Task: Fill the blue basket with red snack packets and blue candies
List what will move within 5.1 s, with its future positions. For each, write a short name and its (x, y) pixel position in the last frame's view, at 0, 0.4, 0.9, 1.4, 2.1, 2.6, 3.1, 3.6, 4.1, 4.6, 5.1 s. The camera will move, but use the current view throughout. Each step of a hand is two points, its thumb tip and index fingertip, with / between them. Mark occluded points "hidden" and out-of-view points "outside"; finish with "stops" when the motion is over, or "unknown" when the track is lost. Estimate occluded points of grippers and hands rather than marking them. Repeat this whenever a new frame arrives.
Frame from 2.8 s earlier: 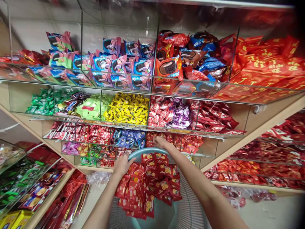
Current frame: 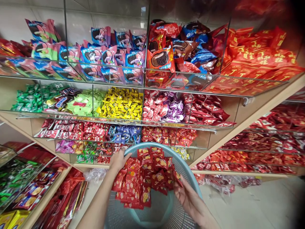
red snack packet: (177, 178) (187, 175) (189, 175) (183, 165) (168, 157) hidden hidden hidden hidden hidden hidden
red snack packet: hidden hidden hidden hidden hidden hidden hidden (150, 190) (159, 206) (156, 202) (153, 194)
right hand: (180, 178)/(177, 174) (191, 173)/(188, 171) (191, 174)/(188, 168) (188, 167)/(185, 162) (166, 161)/(165, 153) (149, 191)/(148, 181) (146, 196)/(143, 189) (148, 203)/(148, 187) (163, 222)/(155, 200) (162, 224)/(150, 194) (155, 186)/(150, 189)

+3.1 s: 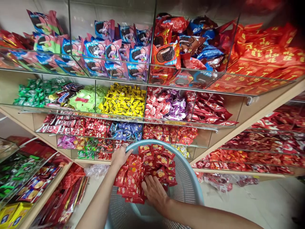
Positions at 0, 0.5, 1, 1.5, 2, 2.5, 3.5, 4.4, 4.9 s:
red snack packet: hidden (151, 185) (160, 201) (157, 197) (154, 190) (155, 178) (150, 173) stops
right hand: (146, 191)/(143, 185) (149, 198)/(149, 182) (163, 216)/(156, 196) (163, 218)/(151, 190) (156, 182)/(151, 184) (159, 174)/(155, 176) (150, 178)/(147, 175) (147, 178)/(145, 172) (146, 183)/(146, 171)

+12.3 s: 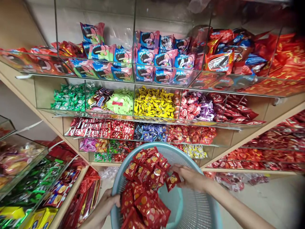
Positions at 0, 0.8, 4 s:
blue plastic basket: (164, 194) (160, 190) (152, 182)

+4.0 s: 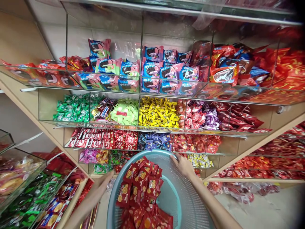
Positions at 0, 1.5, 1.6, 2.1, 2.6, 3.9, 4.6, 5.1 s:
blue plastic basket: (160, 198) (163, 201) (164, 203) (164, 203) (163, 203) (164, 203) (163, 208) (163, 209)
bunch of blue candies: hidden hidden hidden hidden hidden (166, 157) (175, 203) (179, 219)
right hand: (172, 155)/(174, 158) (172, 145)/(169, 145) (173, 148)/(170, 148) (173, 172)/(173, 176) (158, 152)/(160, 153) (165, 158)/(170, 155) (180, 208)/(178, 202) (180, 220)/(180, 216)

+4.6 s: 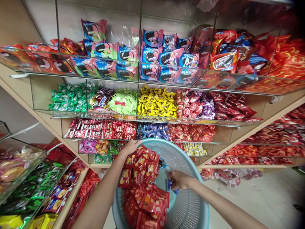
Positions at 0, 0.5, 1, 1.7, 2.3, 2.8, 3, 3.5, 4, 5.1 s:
bunch of blue candies: (171, 184) (175, 197) (172, 213) (172, 208) stops
blue wrapped candy: hidden hidden hidden (160, 132) (168, 144) (169, 171) (169, 183) (170, 217) (170, 217) hidden
right hand: (175, 190)/(174, 185) (175, 199)/(175, 196) (175, 210)/(176, 205) (159, 133)/(158, 135) (169, 145)/(167, 146) (180, 201)/(177, 203) (175, 224)/(172, 223) (167, 139)/(168, 140) (166, 132)/(166, 133) unknown

